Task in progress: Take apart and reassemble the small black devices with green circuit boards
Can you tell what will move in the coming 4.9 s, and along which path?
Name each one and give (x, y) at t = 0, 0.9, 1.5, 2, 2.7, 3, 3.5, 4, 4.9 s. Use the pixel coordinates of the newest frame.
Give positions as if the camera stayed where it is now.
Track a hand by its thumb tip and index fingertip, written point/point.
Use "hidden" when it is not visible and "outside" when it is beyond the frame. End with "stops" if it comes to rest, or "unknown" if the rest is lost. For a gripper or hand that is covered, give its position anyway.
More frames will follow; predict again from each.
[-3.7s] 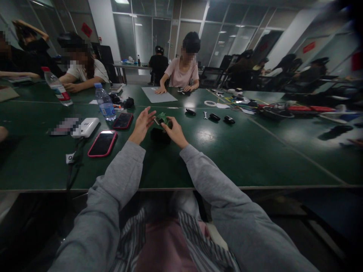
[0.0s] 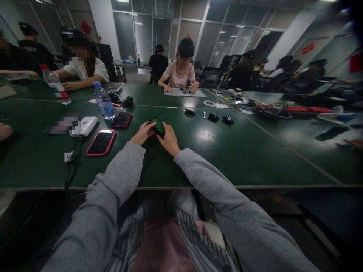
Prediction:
green circuit board: (158, 125) (158, 128) (155, 130) (152, 132) (152, 128) (147, 125) (143, 123) (143, 124) (161, 119)
black plastic device case: (157, 128) (160, 131) (160, 129) (159, 129) (168, 124) (165, 126) (159, 130) (159, 132) (158, 135)
left hand: (156, 122)/(154, 122) (156, 120)/(157, 118) (157, 119)/(165, 123) (151, 117)/(161, 123) (145, 115)/(156, 120) (138, 113)/(150, 116) (134, 112)/(146, 113) (134, 113)/(147, 113) (146, 106)/(158, 108)
right hand: (157, 135)/(161, 119) (162, 124)/(162, 126) (158, 129)/(163, 125) (156, 132)/(159, 124) (165, 124)/(172, 120) (167, 124)/(168, 124) (163, 127)/(164, 128) (165, 128)/(164, 129) (158, 123)/(162, 111)

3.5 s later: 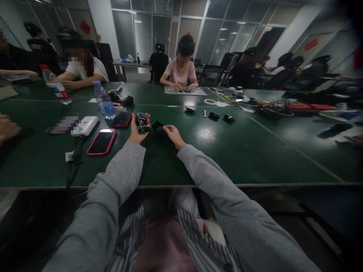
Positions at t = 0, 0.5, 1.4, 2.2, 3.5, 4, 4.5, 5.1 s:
green circuit board: (143, 122) (144, 123) (161, 118) (159, 123) hidden hidden (246, 116) (160, 129)
black plastic device case: (159, 128) (159, 131) (159, 133) (157, 129) hidden hidden (246, 120) (158, 132)
left hand: (134, 111)/(146, 112) (134, 112)/(147, 112) (146, 105)/(158, 107) (137, 117)/(138, 116) (141, 120)/(141, 119) (141, 120)/(142, 119) (146, 120)/(147, 119) (158, 121)/(156, 117)
right hand: (164, 126)/(164, 127) (165, 127)/(165, 127) (158, 122)/(162, 109) (158, 128)/(158, 117) unknown

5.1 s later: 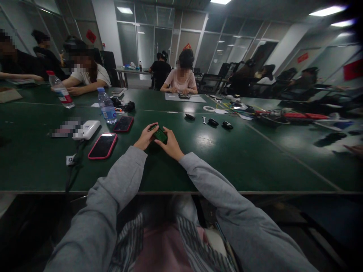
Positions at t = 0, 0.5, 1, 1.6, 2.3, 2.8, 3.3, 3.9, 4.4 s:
green circuit board: (161, 134) (161, 135) hidden hidden (153, 134) (153, 133) (148, 131) stops
black plastic device case: (159, 138) (164, 139) (158, 134) (156, 133) (162, 130) (166, 130) (164, 133) (159, 135) (159, 138)
left hand: (159, 127)/(158, 123) (160, 125)/(161, 122) (154, 124)/(164, 130) (146, 123)/(163, 128) (151, 121)/(161, 126) (147, 121)/(158, 127) (139, 121)/(151, 122) (138, 119)/(148, 119) (141, 118)/(152, 118)
right hand: (157, 139)/(162, 127) (166, 131)/(163, 132) (157, 134)/(161, 129) (157, 135)/(159, 129) (162, 132)/(165, 126) (159, 133)/(169, 128) (167, 130)/(166, 131) (163, 134)/(161, 133) (162, 135)/(160, 134)

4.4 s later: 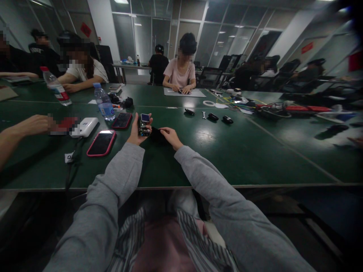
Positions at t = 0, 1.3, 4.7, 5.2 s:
green circuit board: (145, 125) (163, 117) hidden hidden
left hand: (139, 113)/(150, 113) (143, 106)/(155, 107) (134, 116)/(137, 115) (134, 116)/(137, 115)
right hand: (161, 131)/(158, 130) (156, 121)/(164, 111) unknown

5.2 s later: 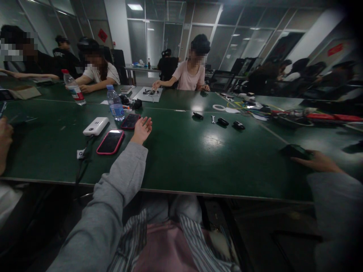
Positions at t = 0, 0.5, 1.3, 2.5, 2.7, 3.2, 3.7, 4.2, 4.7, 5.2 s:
left hand: (144, 118)/(146, 116) (148, 119)/(150, 118) (163, 126)/(160, 120) (161, 123)/(159, 117) (162, 125)/(161, 117) (165, 128)/(165, 118) stops

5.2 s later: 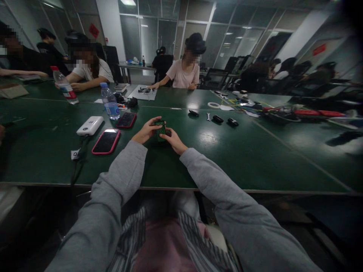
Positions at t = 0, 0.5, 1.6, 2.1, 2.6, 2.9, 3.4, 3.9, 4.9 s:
green circuit board: (161, 130) (160, 130) (165, 127) (161, 128) (157, 128) (155, 129) stops
black plastic device case: (161, 132) (161, 132) (165, 129) (165, 128) (161, 129) (168, 123) (170, 126) (169, 128) (165, 136)
left hand: (162, 127)/(162, 117) (162, 126)/(162, 118) (162, 124)/(161, 121) (163, 122)/(166, 125) (152, 118)/(164, 123) (147, 117)/(160, 121) (146, 116)/(159, 119) stops
right hand: (160, 135)/(162, 129) (160, 134)/(163, 129) (164, 129)/(167, 127) (165, 127)/(169, 123) (160, 130)/(163, 124) (167, 124)/(170, 119) (170, 124)/(173, 122) (168, 127)/(168, 126) (166, 132)/(163, 129)

